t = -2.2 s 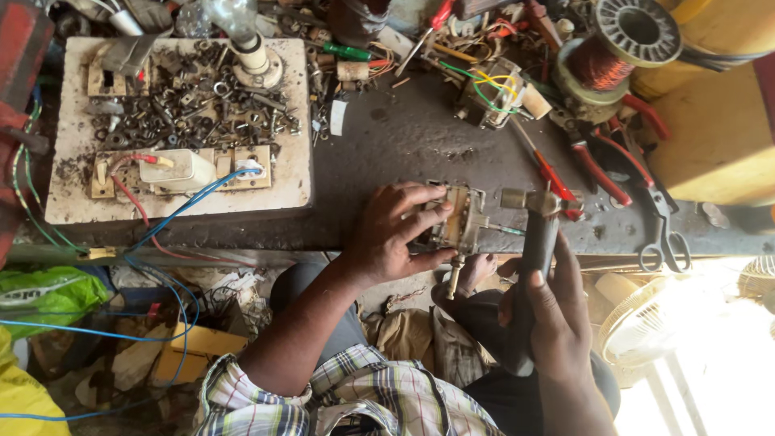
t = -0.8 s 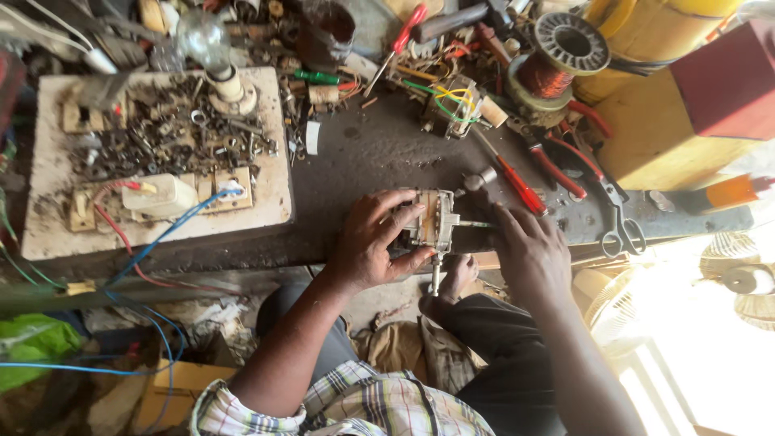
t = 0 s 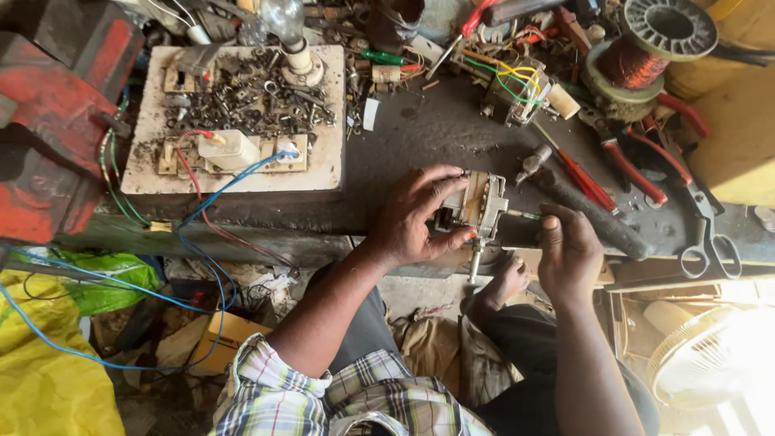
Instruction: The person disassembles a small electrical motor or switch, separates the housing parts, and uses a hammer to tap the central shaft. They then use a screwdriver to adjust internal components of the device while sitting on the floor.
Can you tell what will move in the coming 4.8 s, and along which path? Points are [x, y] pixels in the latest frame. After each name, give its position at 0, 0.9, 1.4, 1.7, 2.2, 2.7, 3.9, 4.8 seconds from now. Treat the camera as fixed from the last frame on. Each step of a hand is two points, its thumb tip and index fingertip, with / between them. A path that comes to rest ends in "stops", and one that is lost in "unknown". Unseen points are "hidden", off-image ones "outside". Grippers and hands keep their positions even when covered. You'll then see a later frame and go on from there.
small metal electric motor with cream gearbox: [473, 202] [473, 200] [472, 205] [479, 199] [476, 203] [471, 201] [475, 201] [459, 193]
left hand: [473, 233]/[462, 177] [473, 233]/[462, 178] [471, 231]/[461, 178] [482, 227]/[472, 171] [477, 227]/[467, 170] [466, 231]/[449, 163] [426, 211]/[426, 176] [431, 242]/[429, 218]
right hand: [547, 216]/[546, 208] [547, 217]/[550, 210] [559, 211]/[555, 209] [564, 203]/[566, 200] [561, 202]/[553, 209] [550, 214]/[558, 214] [549, 205]/[561, 200] [471, 231]/[505, 180]

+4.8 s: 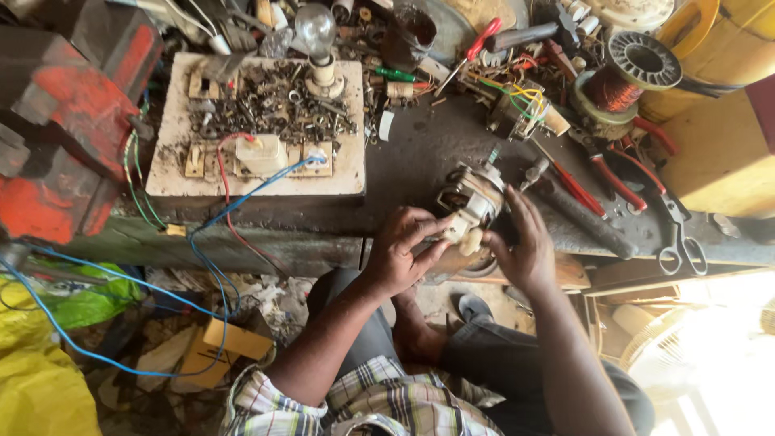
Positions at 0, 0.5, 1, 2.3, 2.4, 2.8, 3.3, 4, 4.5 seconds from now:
left hand: [447, 242]/[448, 220] [470, 228]/[469, 192] [477, 232]/[480, 196] stops
right hand: [482, 232]/[513, 186] [512, 226]/[511, 214] [492, 229]/[496, 217] stops

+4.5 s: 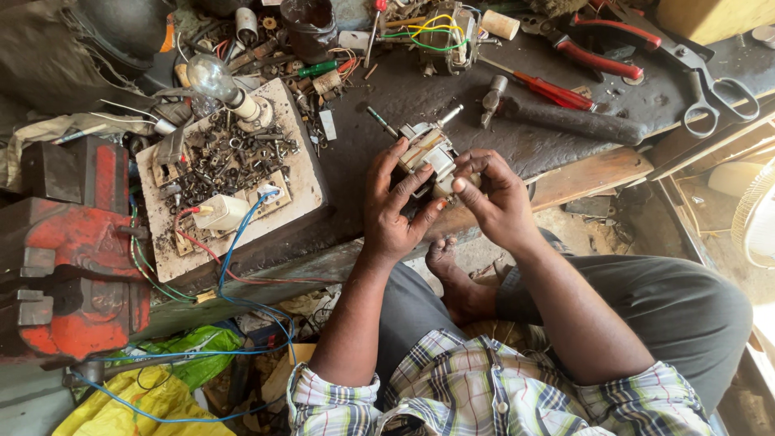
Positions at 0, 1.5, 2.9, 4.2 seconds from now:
right hand: [454, 186]/[457, 176] [454, 199]/[449, 192] stops

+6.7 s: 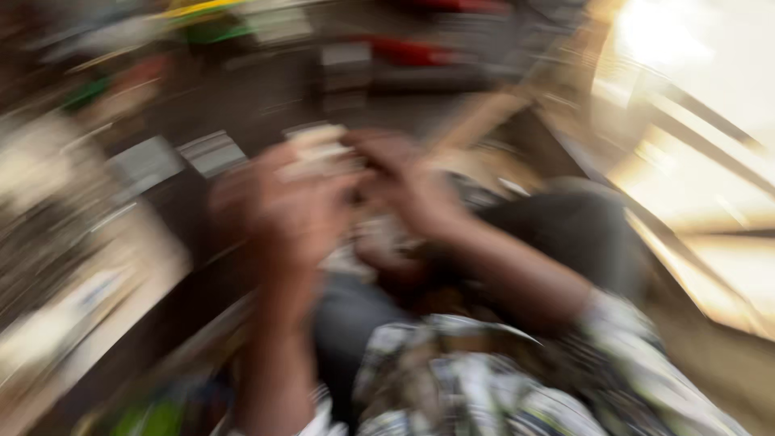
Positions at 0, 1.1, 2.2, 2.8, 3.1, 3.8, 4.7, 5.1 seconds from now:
small metal electric motor with cream gearbox: [309, 157] [205, 231] [226, 189] [227, 186] [226, 187] [229, 186] [220, 205] [225, 207]
green-handled screwdriver: [80, 97] hidden [366, 223] [321, 203] [322, 196] [331, 193] [334, 198] [336, 200]
left hand: [308, 210]/[288, 193] [263, 229]/[250, 209] [270, 183]/[242, 177] [265, 182]/[238, 173] [264, 182]/[238, 174] [266, 181]/[241, 177] [256, 181]/[246, 183] [260, 184]/[247, 187]
right hand: [370, 184]/[360, 143] [51, 181]/outside [369, 239]/[370, 219] [327, 216]/[326, 204] [335, 216]/[321, 202] [344, 211]/[319, 201] [322, 212]/[334, 189] [320, 214]/[340, 191]

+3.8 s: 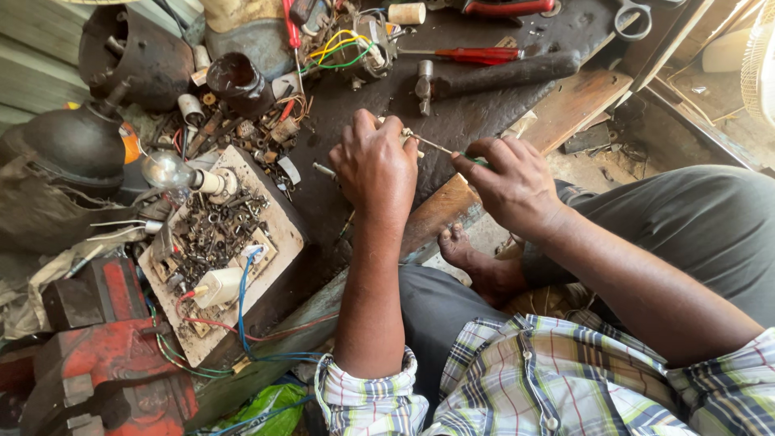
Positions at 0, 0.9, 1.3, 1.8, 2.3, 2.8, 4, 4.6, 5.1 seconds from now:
small metal electric motor with cream gearbox: [387, 142] [379, 155] [382, 157] [383, 151] [382, 151] [387, 150] [379, 147] [384, 155] [376, 148]
green-handled screwdriver: [466, 159] [468, 162] [469, 164] [472, 162] [470, 165] [486, 175] [562, 310] [485, 229] [634, 348]
left hand: [414, 141]/[397, 135] [407, 139]/[400, 140] [410, 141]/[400, 142] [411, 148]/[405, 142] [410, 145]/[405, 146] [415, 143]/[397, 136] [409, 161]/[377, 126] [416, 173]/[385, 126] [402, 165]/[344, 122]
right hand: [475, 174]/[453, 159] [454, 169]/[468, 150] [452, 172]/[473, 153] [459, 162]/[474, 160] [456, 166]/[474, 164] [472, 182]/[486, 168] [568, 320]/[578, 272] [496, 235]/[498, 194] [651, 347]/[671, 297]

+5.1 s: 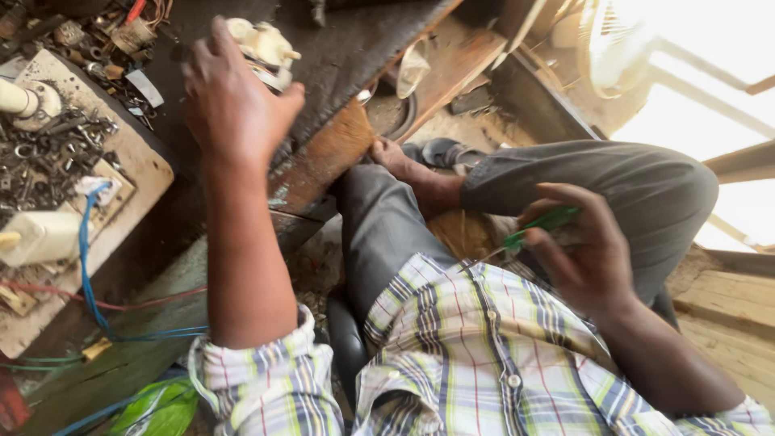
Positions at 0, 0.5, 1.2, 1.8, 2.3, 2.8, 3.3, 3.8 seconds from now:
small metal electric motor with cream gearbox: [257, 58] [257, 54] [273, 58] [578, 127] [609, 137] [610, 168] [613, 170] [614, 183]
green-handled screwdriver: [518, 239] [632, 302] [641, 246] [720, 187] [711, 166] [707, 165] [711, 169] [732, 157]
left hand: [291, 84]/[211, 18] [289, 85]/[214, 22] [310, 97]/[248, 16] [561, 103]/[582, 105] [596, 112]/[624, 125] [602, 145]/[624, 153] [610, 152]/[627, 158] [607, 168]/[625, 169]
right hand: [530, 237]/[544, 190] [649, 295]/[702, 266] [661, 244]/[696, 213] [717, 193]/outside [704, 180]/outside [704, 180]/outside [701, 179]/outside [713, 169]/outside

